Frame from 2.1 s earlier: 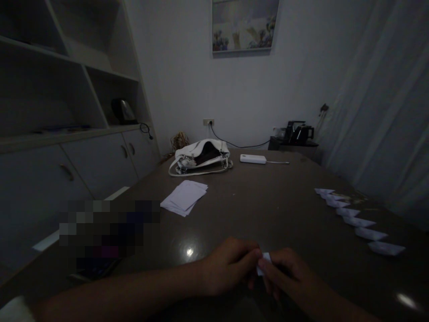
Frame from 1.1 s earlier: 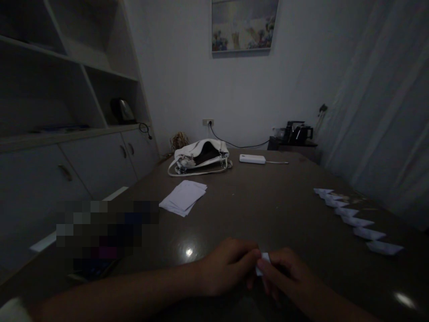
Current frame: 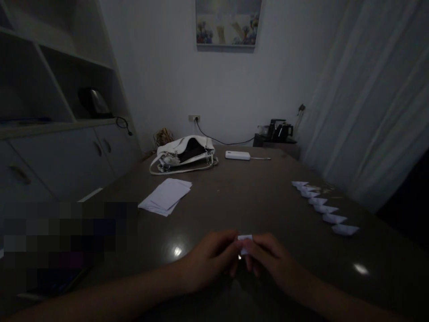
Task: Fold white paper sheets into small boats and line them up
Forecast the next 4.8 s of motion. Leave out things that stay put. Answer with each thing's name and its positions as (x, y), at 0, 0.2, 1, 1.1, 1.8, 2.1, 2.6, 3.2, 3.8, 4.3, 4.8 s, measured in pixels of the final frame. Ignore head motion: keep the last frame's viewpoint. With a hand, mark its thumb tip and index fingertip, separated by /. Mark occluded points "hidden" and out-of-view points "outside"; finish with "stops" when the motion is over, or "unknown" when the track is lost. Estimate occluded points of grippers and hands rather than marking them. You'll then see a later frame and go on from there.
white folded paper boat: (245, 244) (242, 256) (240, 253) (241, 253) (240, 252) (241, 251) (240, 251) (239, 249) (240, 247) (242, 244) (241, 243)
left hand: (247, 241)/(247, 264) (244, 245)/(241, 263) (244, 241)/(238, 247) (244, 242)/(238, 247) (244, 241)/(238, 248) (244, 240)/(238, 248) (241, 239)/(237, 245) (240, 236)/(236, 243) (241, 236)/(241, 239) (238, 236)/(235, 241) (237, 236)/(234, 237)
right hand: (243, 237)/(245, 266) (242, 238)/(242, 248) (239, 242)/(243, 246) (239, 242)/(244, 247) (240, 241)/(245, 246) (240, 241)/(244, 245) (241, 240)/(246, 244) (242, 237)/(247, 242) (243, 236)/(247, 242) (245, 231)/(249, 237) (247, 234)/(249, 238)

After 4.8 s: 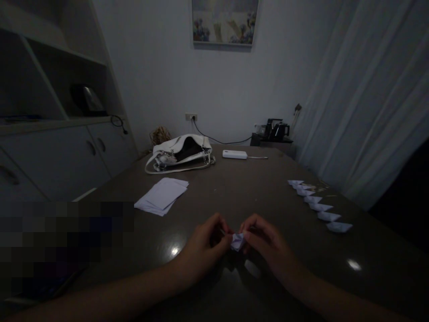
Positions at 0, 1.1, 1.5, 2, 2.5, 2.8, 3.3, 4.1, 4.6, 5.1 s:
left hand: (234, 234)/(230, 236) (244, 253)/(238, 242) (240, 243)/(243, 243) (235, 234)/(243, 234) (237, 236)/(241, 241) (236, 234)/(236, 248) (238, 235)/(236, 250) (241, 239)/(243, 241) (237, 234)/(237, 235) (241, 248)/(248, 245)
right hand: (243, 232)/(246, 237) (245, 231)/(247, 233) (244, 230)/(247, 229) (236, 238)/(242, 229) (234, 237)/(240, 243) (237, 234)/(244, 241) (237, 236)/(244, 244) (238, 234)/(240, 233) (239, 244)/(235, 229) (237, 246)/(238, 229)

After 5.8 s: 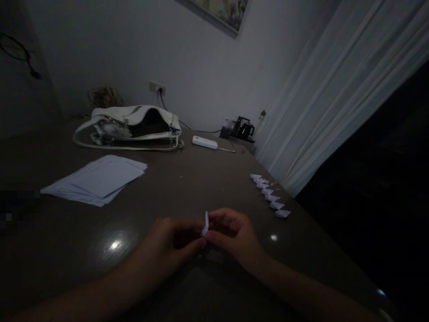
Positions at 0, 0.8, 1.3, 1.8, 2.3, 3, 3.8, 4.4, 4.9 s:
white folded paper boat: (206, 228) (207, 228) (205, 232) (207, 235) (208, 242) (208, 230) (211, 222) (211, 232) (208, 234)
left hand: (208, 243)/(217, 231) (201, 232)/(210, 224) (202, 233)/(202, 234) (205, 241)/(207, 236) (203, 242)/(210, 235) (201, 229)/(210, 227) (207, 234)/(206, 235) (203, 229)/(207, 233) (207, 236)/(205, 241)
right hand: (204, 241)/(206, 220) (208, 225)/(208, 215) (206, 234)/(208, 217) (206, 239)/(206, 218) (207, 243)/(203, 224) (205, 233)/(206, 221) (210, 227)/(208, 219) (208, 229)/(207, 227) (204, 237)/(205, 230)

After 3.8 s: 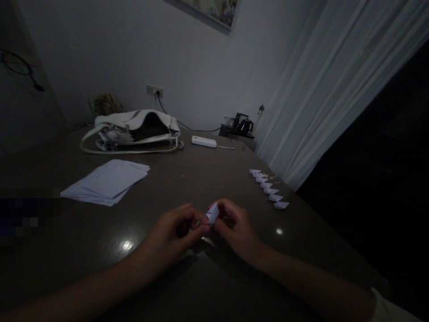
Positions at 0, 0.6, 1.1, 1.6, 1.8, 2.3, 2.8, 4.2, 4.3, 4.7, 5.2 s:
white folded paper boat: (212, 216) (212, 224) (209, 226) (211, 221) (209, 224) (213, 209) (210, 212) (211, 229) (212, 229) (255, 209) (287, 213)
left hand: (208, 226)/(208, 227) (204, 221)/(208, 225) (208, 228)/(206, 232) (205, 224)/(207, 221) (205, 224)/(206, 223) (206, 226)/(205, 223) (204, 222)/(203, 227) (204, 233)/(205, 238) (204, 234)/(205, 240) (205, 231)/(204, 228) (205, 235)/(203, 236)
right hand: (210, 219)/(209, 213) (209, 221)/(208, 220) (205, 228)/(206, 223) (207, 226)/(211, 219) (207, 228)/(209, 221) (213, 207)/(211, 212) (222, 204)/(215, 202) (218, 222)/(222, 228) (218, 223)/(222, 229) (261, 203)/(262, 204) (296, 208)/(294, 209)

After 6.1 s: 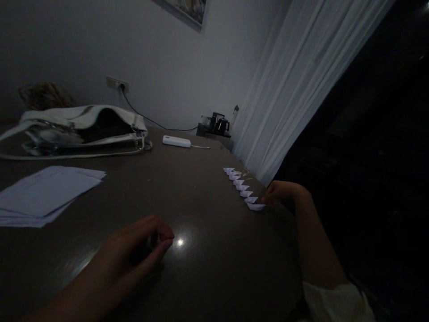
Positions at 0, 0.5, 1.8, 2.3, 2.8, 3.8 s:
right hand: (263, 202)/(268, 205) (263, 206)/(259, 203) (261, 203)/(261, 204) (261, 206)/(260, 204) (260, 205)/(260, 205) (269, 179)/(274, 190)

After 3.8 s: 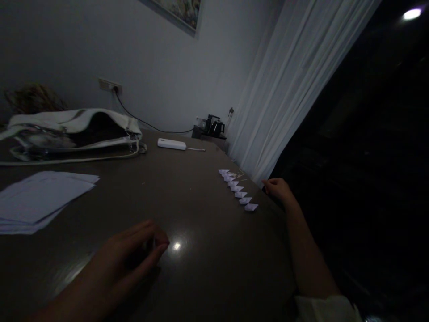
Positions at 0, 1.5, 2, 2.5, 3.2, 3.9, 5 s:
white paper sheet: (42, 195) (42, 195) (42, 195) (42, 195) (42, 195) (38, 198) (52, 193)
left hand: (161, 248)/(163, 252) (181, 319)/(163, 320) (180, 318)/(166, 314) (180, 317)/(165, 316) stops
right hand: (262, 180)/(267, 191) outside/(38, 190) (11, 236)/(41, 190) (11, 235)/(36, 189) (23, 231)/(37, 188) (24, 228)/(34, 188) (46, 203)/(53, 207)

